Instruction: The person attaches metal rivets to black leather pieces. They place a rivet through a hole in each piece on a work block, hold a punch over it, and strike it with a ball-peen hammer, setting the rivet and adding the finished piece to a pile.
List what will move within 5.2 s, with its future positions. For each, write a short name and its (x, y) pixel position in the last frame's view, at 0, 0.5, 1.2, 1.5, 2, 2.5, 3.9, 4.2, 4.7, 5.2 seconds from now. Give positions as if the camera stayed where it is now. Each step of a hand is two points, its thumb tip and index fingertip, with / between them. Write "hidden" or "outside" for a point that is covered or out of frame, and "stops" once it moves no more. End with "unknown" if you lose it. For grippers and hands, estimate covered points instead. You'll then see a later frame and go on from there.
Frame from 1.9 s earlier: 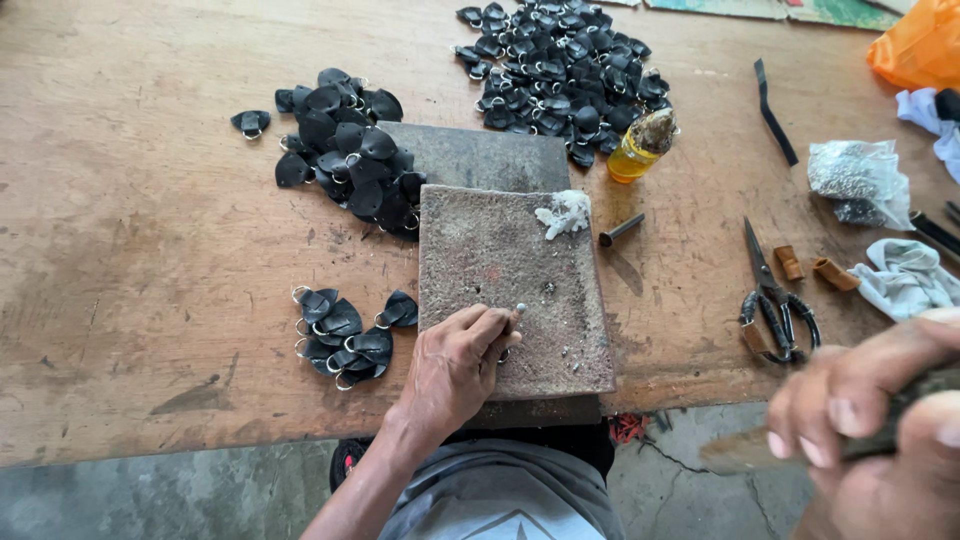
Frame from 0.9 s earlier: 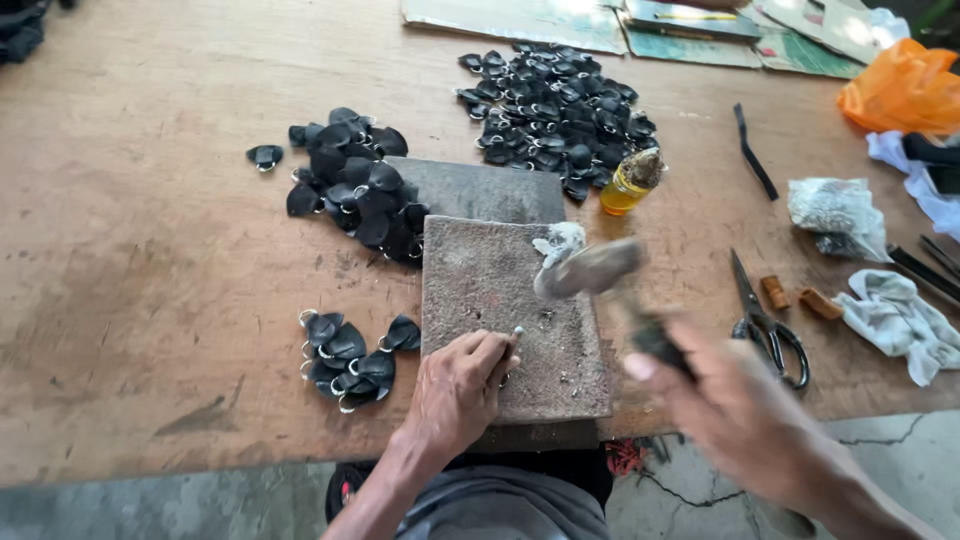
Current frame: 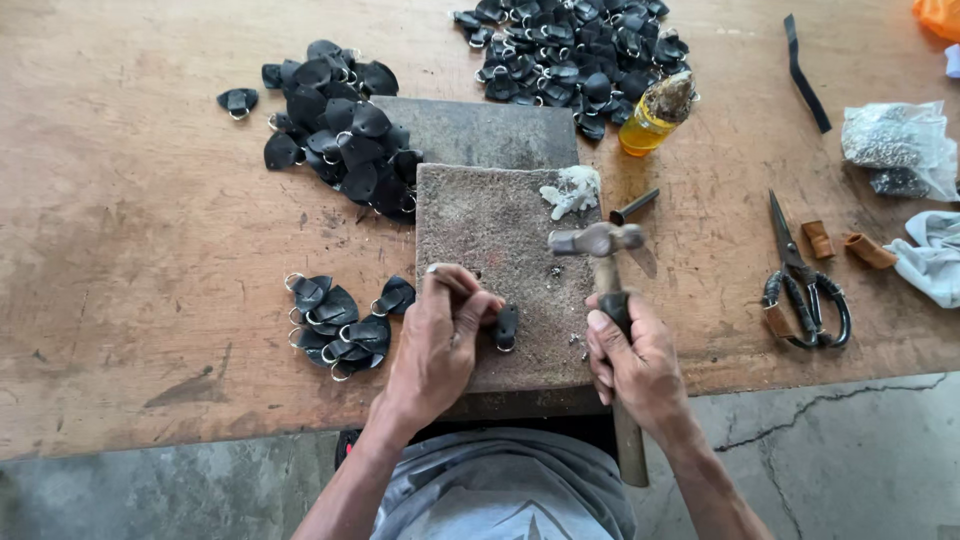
ball-peen hammer: (612, 305) (615, 309) (627, 327) (628, 327) (621, 323) (616, 316) (615, 303) stops
thin metal punch: (450, 282) (507, 353) (373, 212) (414, 262) (381, 269) (387, 267) (464, 276) (454, 291) (471, 292) (496, 296)
black leather tab with D-ring: (507, 326) (520, 335) (396, 177) stops
black leather tab with D-ring: (396, 295) (396, 295) (396, 295) (396, 295) (396, 295) (394, 279) (493, 326) (496, 327) (506, 329) (511, 333)
left hand: (484, 294)/(471, 290) (518, 363)/(506, 333) (358, 243)/(359, 223) (390, 283)/(410, 264) (391, 317)/(372, 277) (382, 290)/(368, 274) (484, 308)/(471, 302) (481, 315)/(466, 314) (499, 317)/(492, 314) (519, 313)/(510, 309)
right hand: (595, 319)/(586, 313) (598, 322)/(592, 311) (612, 344)/(606, 326) (610, 347)/(605, 331) (601, 339)/(595, 322) (591, 334)/(590, 319) (590, 317)/(590, 306) stops

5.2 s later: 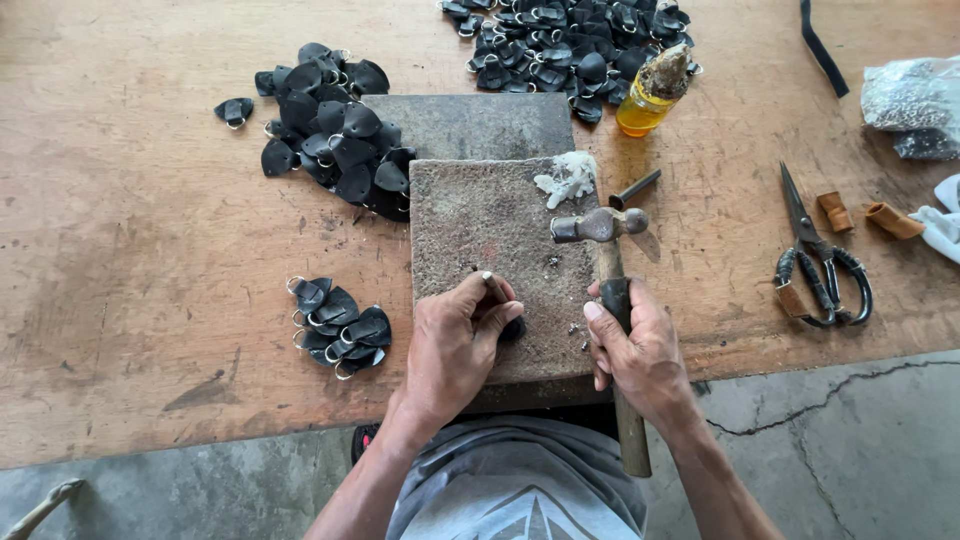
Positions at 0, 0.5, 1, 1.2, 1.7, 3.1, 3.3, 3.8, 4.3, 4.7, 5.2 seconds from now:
ball-peen hammer: (614, 294) (617, 294) (915, 451) (702, 326) (622, 323) (628, 323) (640, 326) (872, 474) (616, 339) (906, 350) (636, 310)
thin metal punch: (495, 289) (512, 299) (536, 301) (537, 299) (502, 285) (485, 305) (485, 300) (506, 310) (501, 297) (502, 306) (406, 264)
left hand: (518, 305)/(509, 302) (528, 312)/(517, 313) (537, 312)/(528, 307) (534, 309)/(528, 307) (521, 304)/(512, 297) (498, 324)/(491, 317) (495, 318)/(488, 311) (498, 318)/(493, 320) (505, 321)/(505, 310) (506, 323)/(498, 318) (437, 287)/(431, 286)
right hand: (590, 308)/(591, 298) (609, 304)/(595, 300) outside/(951, 415) (650, 328)/(650, 313) (604, 338)/(600, 327) (609, 334)/(602, 321) (625, 337)/(614, 325) outside/(900, 331) (618, 366)/(609, 346) (684, 367)/(659, 357) (614, 321)/(606, 312)

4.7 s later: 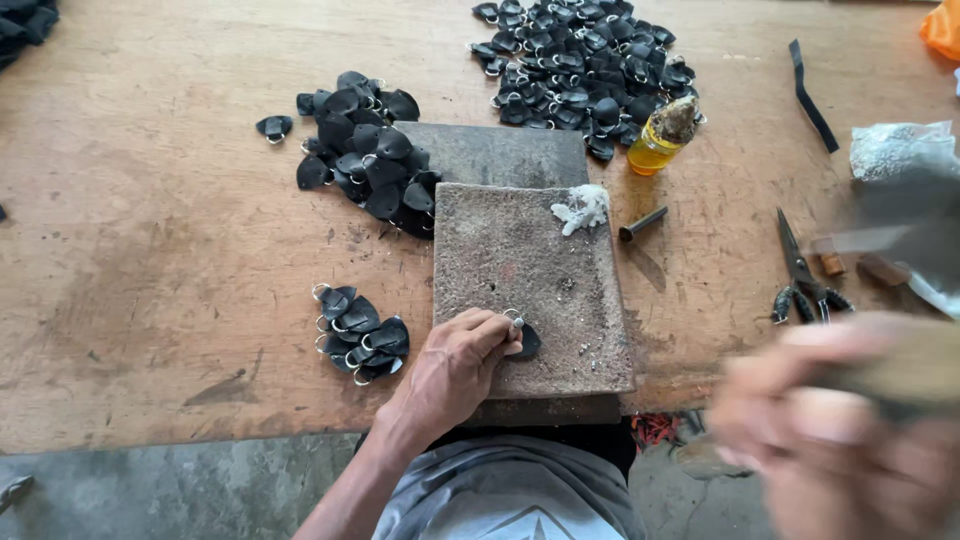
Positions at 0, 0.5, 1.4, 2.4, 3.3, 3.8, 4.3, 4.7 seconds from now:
ball-peen hammer: (893, 375) (640, 340) (642, 329) (648, 331) (645, 333) (644, 334) (929, 359) (940, 425)
thin metal punch: (514, 327) (427, 282) (461, 300) (488, 281) (514, 313) (521, 316) (533, 313) (541, 308)
left hand: (518, 344)/(511, 338) (455, 305)/(449, 304) (497, 348)/(462, 307) (507, 310)/(505, 303) (524, 335)/(514, 330) (523, 335)/(515, 327) (531, 330)/(528, 318) (532, 324)/(531, 317)
right hand: (694, 384)/(670, 376) (620, 349)/(611, 340) (626, 336)/(614, 330) (625, 340)/(619, 334) (621, 343)/(618, 336) (632, 341)/(616, 332) (872, 406)/(844, 321) outside/(917, 299)

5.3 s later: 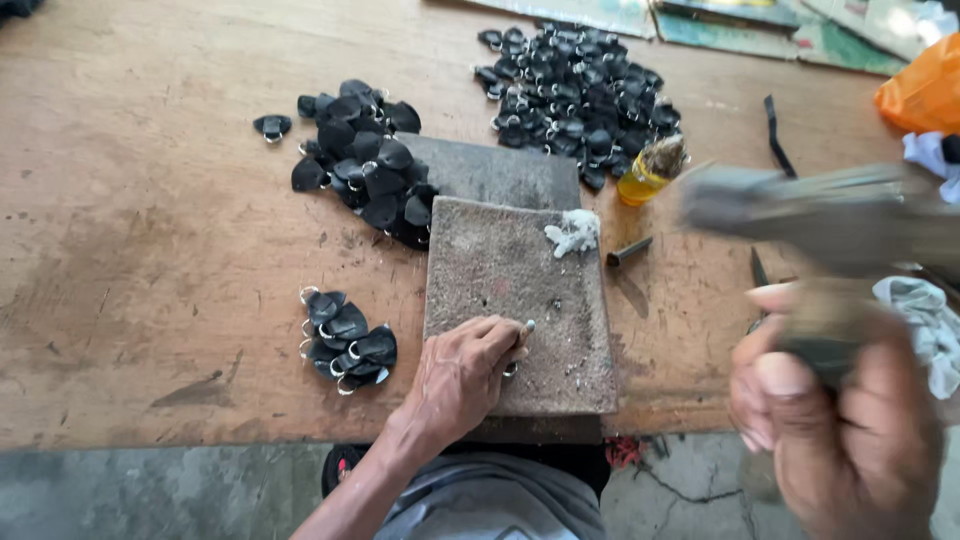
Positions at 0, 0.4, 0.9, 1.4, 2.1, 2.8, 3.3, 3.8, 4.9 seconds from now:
ball-peen hammer: (822, 337) (641, 345) (611, 335) (605, 335) (646, 355) (639, 377) (827, 354) (618, 346) (634, 382)
thin metal punch: (525, 332) (510, 327) (490, 320) (460, 299) (493, 316) (524, 334) (528, 337) (499, 304) (455, 303)
black leather tab with D-ring: (511, 366) (510, 365) (512, 359) (502, 357) (507, 364) (516, 371) (519, 367) (513, 364) (475, 297)
left hand: (518, 347)/(515, 340) (516, 344)/(509, 338) (515, 339)/(492, 333) (485, 319)/(481, 316) (511, 333)/(509, 330) (532, 351)/(524, 346) (530, 352)/(525, 346) (515, 325)/(494, 332) (483, 329)/(457, 288)
right hand: (752, 358)/(744, 317) (631, 372)/(616, 351) (596, 344)/(588, 333) (592, 343)/(582, 333) (630, 369)/(616, 345) (627, 399)/(611, 371) (684, 374)/(681, 340) (600, 363)/(595, 363) (620, 400)/(613, 384)

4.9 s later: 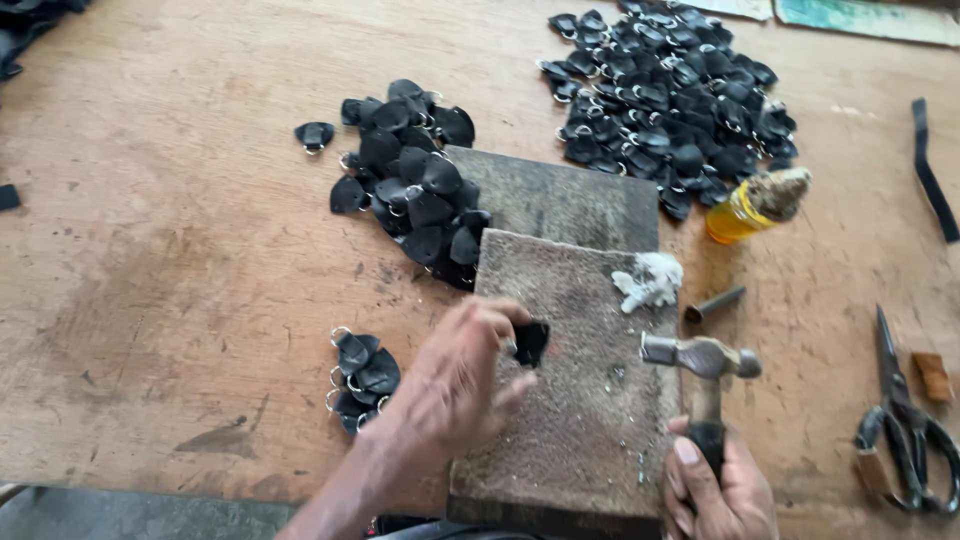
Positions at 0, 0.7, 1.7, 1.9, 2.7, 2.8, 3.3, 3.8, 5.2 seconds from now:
ball-peen hammer: (705, 434) (730, 447) (718, 410) (722, 408) (733, 411) (732, 410) (714, 409) (694, 397) (689, 394)
thin metal punch: (506, 345) (396, 271) hidden hidden (337, 362) (325, 360) (534, 435) (509, 399) (566, 388)
black leather tab with D-ring: (530, 342) (473, 220) stops
black leather tab with D-ring: hidden hidden hidden hidden (357, 392) (355, 399) (554, 434) (533, 420) (563, 436)
small bunch of black leather tabs: (365, 380) (365, 380) (401, 374) (388, 351) (410, 352) stops
left hand: (536, 375)/(510, 333) (403, 302)/(391, 309) (410, 401)/(406, 372) (400, 353)/(392, 367) (357, 392)/(333, 367) (336, 395)/(321, 374) (536, 424)/(534, 424) (525, 444)/(514, 392) (584, 414)/(572, 406)
right hand: (686, 454)/(678, 430) (702, 462)/(699, 439) (689, 424)/(686, 405) (692, 424)/(690, 404) (704, 427)/(705, 413) (703, 424)/(703, 410) (682, 419)/(683, 406) (659, 406)/(664, 397) (659, 405)/(659, 395)

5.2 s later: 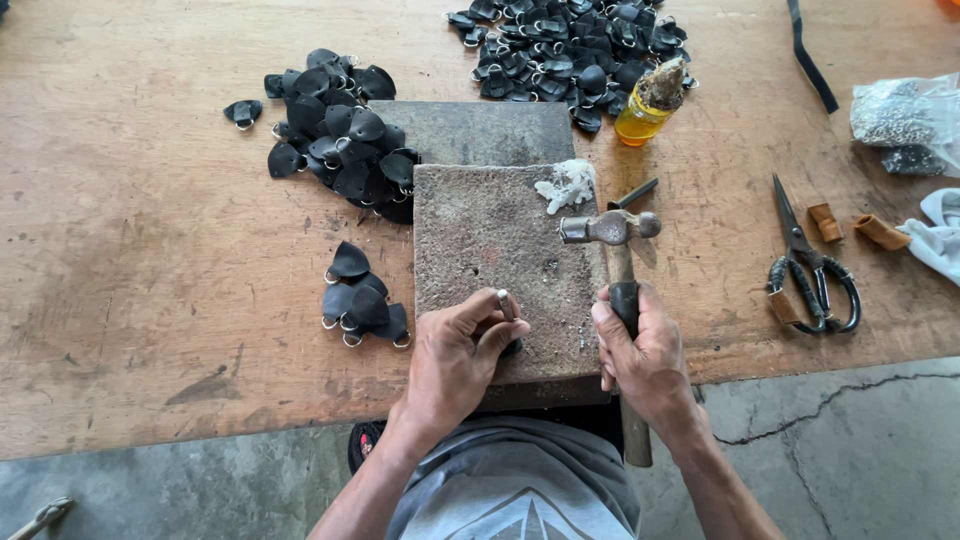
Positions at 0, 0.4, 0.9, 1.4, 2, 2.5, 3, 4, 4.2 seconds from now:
ball-peen hammer: (622, 295) (637, 335) (939, 433) (651, 345) (674, 359) (850, 366) (581, 348) (731, 334) (857, 351)
thin metal punch: (506, 305) (523, 311) (534, 309) (501, 291) (472, 303) (485, 318) (494, 338) (480, 321) (506, 334)
left hand: (525, 324)/(514, 319) (528, 326)/(517, 327) (536, 322)/(528, 318) (534, 311)/(503, 315) (495, 328)/(482, 323) (500, 337)/(486, 334) (512, 345)/(508, 336) (500, 339)/(488, 337) (509, 348)/(500, 337)
right hand: (598, 310)/(599, 303) (629, 347)/(610, 329) outside/(926, 369) (634, 366)/(627, 324) (662, 382)/(654, 338) (799, 406)/(784, 340) (591, 383)/(595, 356) (718, 369)/(699, 337) (779, 379)/(756, 323)

